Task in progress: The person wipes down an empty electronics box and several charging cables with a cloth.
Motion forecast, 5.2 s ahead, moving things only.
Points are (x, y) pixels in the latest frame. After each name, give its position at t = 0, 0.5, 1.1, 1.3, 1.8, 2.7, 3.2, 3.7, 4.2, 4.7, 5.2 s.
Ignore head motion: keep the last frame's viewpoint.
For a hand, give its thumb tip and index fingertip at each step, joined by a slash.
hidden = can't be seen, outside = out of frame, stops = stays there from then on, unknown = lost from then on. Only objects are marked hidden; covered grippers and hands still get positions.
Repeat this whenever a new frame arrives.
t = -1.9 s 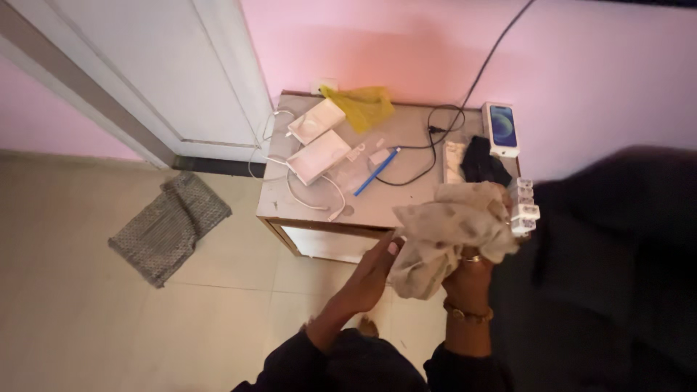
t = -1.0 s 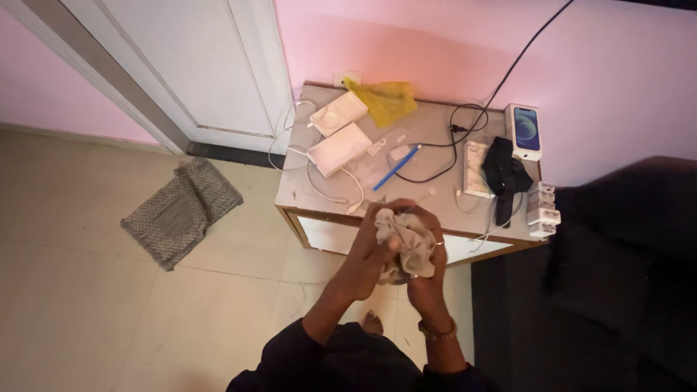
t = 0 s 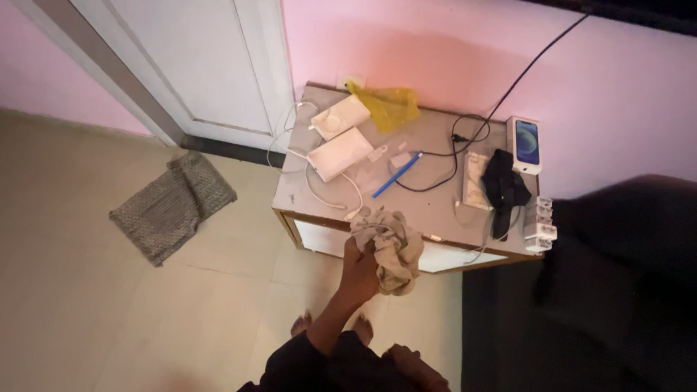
beige patterned cloth: (392, 248) (392, 249) (394, 252) (399, 256) (398, 255) (385, 244) (384, 244) (393, 245) (398, 239) (386, 231) (380, 229)
white charging cable: (432, 237) (431, 238) (436, 238) (443, 242) (440, 240) (427, 227) (425, 225) (435, 227) (439, 223) (425, 213) (419, 208)
left hand: (380, 241)/(391, 236) (380, 245)/(390, 239) (382, 244)/(392, 240) (387, 246)/(397, 242) (388, 251)/(393, 240) (373, 237)/(383, 231) (370, 237)/(379, 230) (381, 236)/(391, 230) (381, 230)/(390, 223) (367, 221)/(372, 214) (363, 217)/(368, 208)
right hand: (381, 360)/(380, 360) (388, 367)/(387, 363) (390, 375)/(388, 373) (389, 377)/(388, 375) (391, 378)/(389, 378) (386, 358)/(386, 356) (391, 346)/(384, 353) (400, 361)/(392, 365) (392, 366)/(395, 363) (379, 359)/(379, 354) (368, 349)/(365, 348)

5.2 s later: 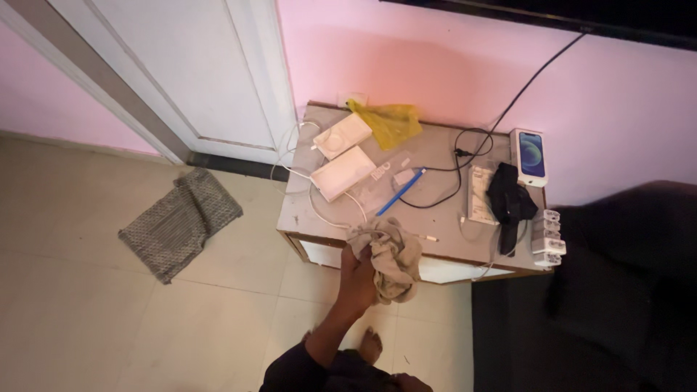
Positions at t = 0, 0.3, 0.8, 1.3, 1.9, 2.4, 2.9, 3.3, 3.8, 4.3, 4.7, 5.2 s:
beige patterned cloth: (390, 258) (395, 259) (406, 261) (419, 264) (491, 295) (470, 274) (427, 264) (427, 267) (426, 270) (407, 277) (395, 279) (413, 276)
white charging cable: (429, 237) (435, 240) (446, 242) (461, 243) (470, 242) (481, 242) (440, 214) (456, 249) (435, 251) (406, 250) (394, 218) (421, 313)
left hand: (372, 246)/(377, 236) (381, 248)/(388, 238) (388, 251)/(391, 243) (402, 254)/(405, 243) (452, 298)/(455, 252) (471, 260)/(479, 240) (431, 221)/(436, 220) (447, 254)/(455, 253) (416, 250)/(434, 241) (410, 256)/(425, 250) (366, 193)/(378, 185) (407, 262)/(424, 252)
right hand: (377, 376)/(374, 374) (387, 373)/(386, 374) (387, 382)/(389, 379) (427, 321)/(439, 295) (483, 299)/(505, 264) (436, 280)/(471, 247) (399, 264)/(429, 231) (393, 259)/(436, 229) (412, 277)/(451, 248) (385, 279)/(401, 255) (385, 279)/(392, 261) (398, 267)/(408, 245)

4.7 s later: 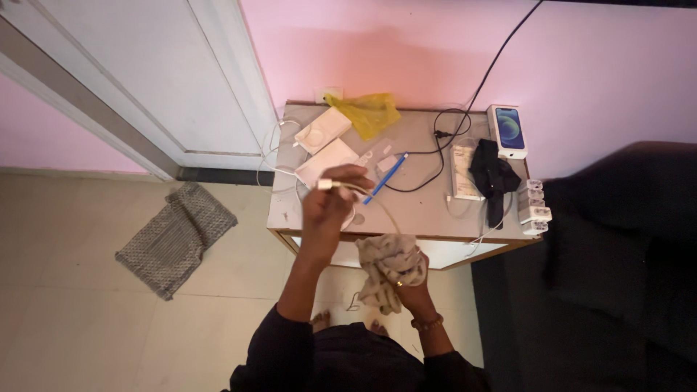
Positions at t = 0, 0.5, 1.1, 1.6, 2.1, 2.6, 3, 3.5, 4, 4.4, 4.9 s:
beige patterned cloth: (390, 267) (404, 260) (375, 259) (402, 262) (407, 273) (395, 309) (412, 297) (393, 314) (413, 287) (401, 288) (443, 293)
white charging cable: (379, 207) (413, 294) (317, 294) (322, 234) (382, 243) (329, 245) (360, 247) (340, 254) (358, 249) (338, 239) (357, 247)
left hand: (345, 185)/(357, 176) (393, 247)/(408, 235) (355, 242)/(345, 239) (282, 201)/(300, 180) (389, 255)/(392, 244) (284, 211)/(286, 217) (373, 260)/(385, 247) (316, 231)/(324, 232) (389, 258)/(399, 247) (363, 243)/(359, 243) (295, 223)/(303, 216)
right hand: (380, 268)/(386, 250) (388, 254)/(396, 231) (362, 265)/(375, 231) (392, 271)/(405, 237) (386, 277)/(399, 249) (404, 339)/(381, 294) (407, 316)/(392, 278) (390, 332)/(374, 292) (408, 296)/(405, 261) (397, 304)/(400, 260) (440, 301)/(435, 277)

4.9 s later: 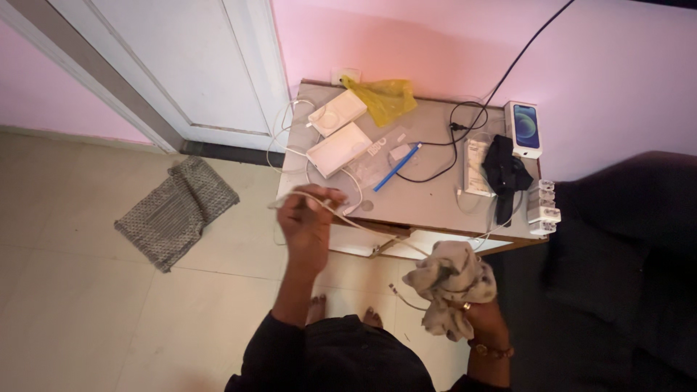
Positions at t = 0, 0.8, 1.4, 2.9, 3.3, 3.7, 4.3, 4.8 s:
beige patterned cloth: (451, 283) (436, 277) (425, 298) (454, 329) (501, 319) (533, 340) (513, 350) (569, 357)
white charging cable: (370, 231) (362, 259) (353, 227) (393, 255) (427, 244) (463, 256) (490, 274) (525, 258)
left hand: (312, 201)/(320, 194) (410, 254)/(413, 247) (327, 199)/(330, 200) (416, 260)/(414, 255) (379, 231)/(379, 239) (369, 219)/(382, 230) (455, 297)/(473, 254) (435, 234)/(432, 243)
right hand: (447, 291)/(443, 267) (431, 289)/(427, 258) (428, 314)/(434, 269) (440, 330)/(441, 283) (463, 339)/(465, 292) (495, 359)/(503, 312) (488, 357)/(494, 315) (526, 371)/(536, 332)

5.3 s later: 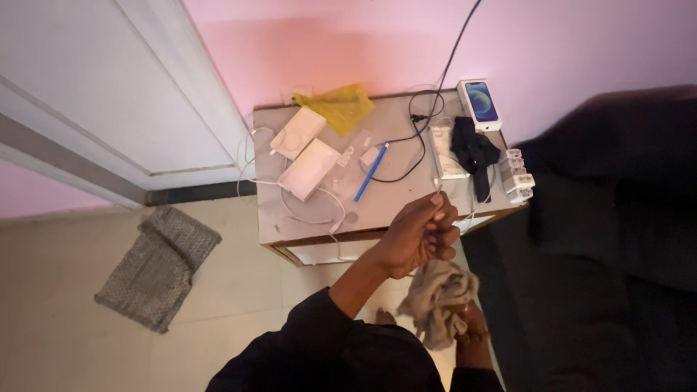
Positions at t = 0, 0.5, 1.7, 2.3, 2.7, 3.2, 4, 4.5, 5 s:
beige patterned cloth: (440, 301) (448, 305) (491, 164) (499, 143) (528, 144) (499, 136) (405, 186) (401, 213) (401, 199)
white charging cable: (438, 245) (423, 237) (460, 151) (479, 130) (479, 140) stops
left hand: (439, 191)/(433, 218) (441, 118)/(430, 130) (418, 130)/(428, 135) (449, 169)/(448, 159) (454, 162)/(457, 152) (369, 130)/(368, 125) (285, 164)/(277, 154) (290, 161)/(288, 150) (288, 162)/(286, 155)
right hand: (429, 298)/(422, 274) (433, 317)/(419, 299) (492, 165)/(487, 163) (501, 144)/(497, 140) (522, 145)/(523, 137) (494, 136)/(500, 124) (407, 179)/(413, 170) (402, 211)/(412, 198) (403, 198)/(412, 184)

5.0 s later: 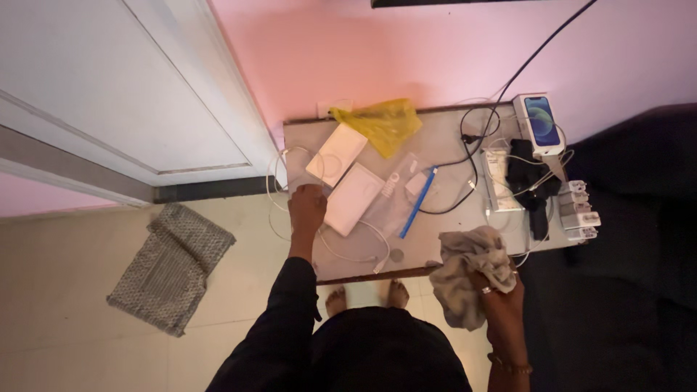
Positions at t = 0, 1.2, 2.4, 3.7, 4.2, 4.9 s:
beige patterned cloth: (472, 272) (481, 285) hidden outside outside outside
white charging cable: (281, 158) (288, 149) (475, 293) outside outside outside
left hand: (323, 197)/(320, 188) (290, 175)/(293, 155) outside outside outside (567, 370)/(588, 358)
right hand: (476, 275)/(484, 253) (483, 283)/(490, 262) (396, 327)/(376, 251) outside outside outside

